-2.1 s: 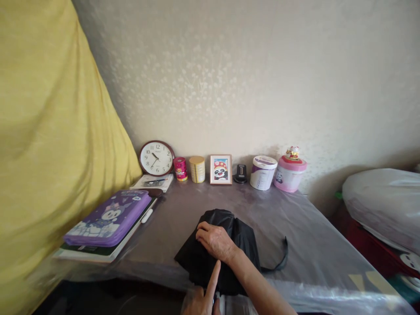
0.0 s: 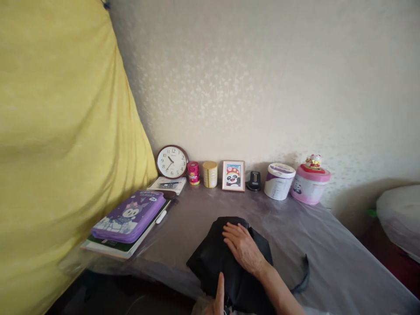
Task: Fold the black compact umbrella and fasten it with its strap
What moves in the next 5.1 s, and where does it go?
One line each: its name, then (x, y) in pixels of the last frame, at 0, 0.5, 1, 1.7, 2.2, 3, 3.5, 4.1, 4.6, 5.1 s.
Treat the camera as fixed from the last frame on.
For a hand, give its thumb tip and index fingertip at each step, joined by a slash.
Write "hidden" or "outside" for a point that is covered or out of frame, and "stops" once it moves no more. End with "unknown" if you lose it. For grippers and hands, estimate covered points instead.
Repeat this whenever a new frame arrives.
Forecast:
right hand: (228, 237)/(223, 232) (273, 246)/(267, 244) (268, 251)/(267, 248) (267, 250)/(268, 240) (256, 250)/(246, 248) (279, 263)/(278, 259) (265, 248)/(261, 243) (231, 228)/(238, 221) (225, 233)/(237, 221) (223, 234)/(233, 220)

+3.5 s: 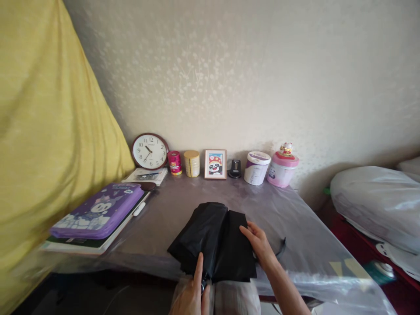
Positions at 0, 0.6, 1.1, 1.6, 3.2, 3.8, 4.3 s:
right hand: (240, 226)/(238, 223) (211, 212)/(218, 205) (205, 217)/(217, 205) (204, 218)/(214, 205) (204, 230)/(199, 229) (228, 224)/(225, 216) (243, 230)/(241, 225)

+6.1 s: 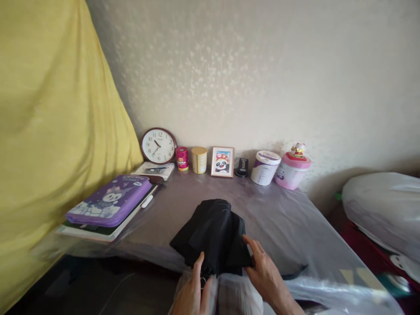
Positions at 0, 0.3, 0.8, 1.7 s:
right hand: (249, 265)/(242, 237) (249, 231)/(247, 228) (242, 221)/(239, 224) (214, 209)/(219, 201)

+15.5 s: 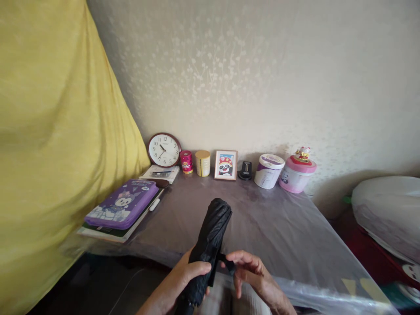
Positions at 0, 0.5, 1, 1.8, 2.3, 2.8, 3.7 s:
black compact umbrella: (206, 253) (206, 253) (207, 255) (208, 253) (207, 252) (212, 252) (219, 248)
left hand: (208, 265)/(211, 258) (206, 261)/(206, 259) (212, 264)/(212, 255) (203, 265)/(210, 272) (203, 258)/(211, 283) (208, 261)/(217, 283) (213, 282)/(209, 244)
right hand: (235, 274)/(227, 261) (232, 261)/(228, 266) (224, 261)/(218, 264) (214, 256)/(210, 253) (212, 245)/(213, 237) (216, 239)/(214, 234) (218, 234)/(228, 228)

